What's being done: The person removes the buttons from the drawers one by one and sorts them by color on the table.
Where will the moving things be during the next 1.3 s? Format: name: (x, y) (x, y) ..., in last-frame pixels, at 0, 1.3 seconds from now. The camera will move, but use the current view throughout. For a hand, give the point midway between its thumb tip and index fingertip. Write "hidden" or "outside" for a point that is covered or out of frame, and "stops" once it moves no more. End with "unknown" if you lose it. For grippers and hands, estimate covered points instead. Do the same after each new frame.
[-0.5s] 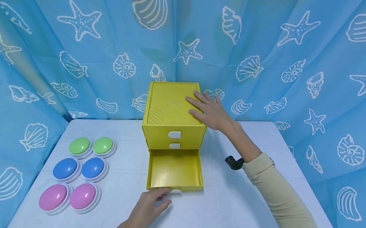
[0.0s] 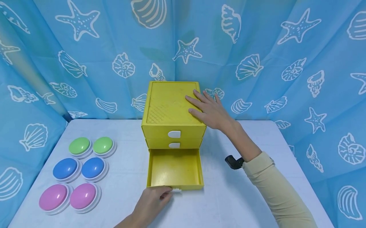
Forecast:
yellow plastic drawer with white handle: (175, 170) (174, 156)
left hand: (175, 189) (175, 163)

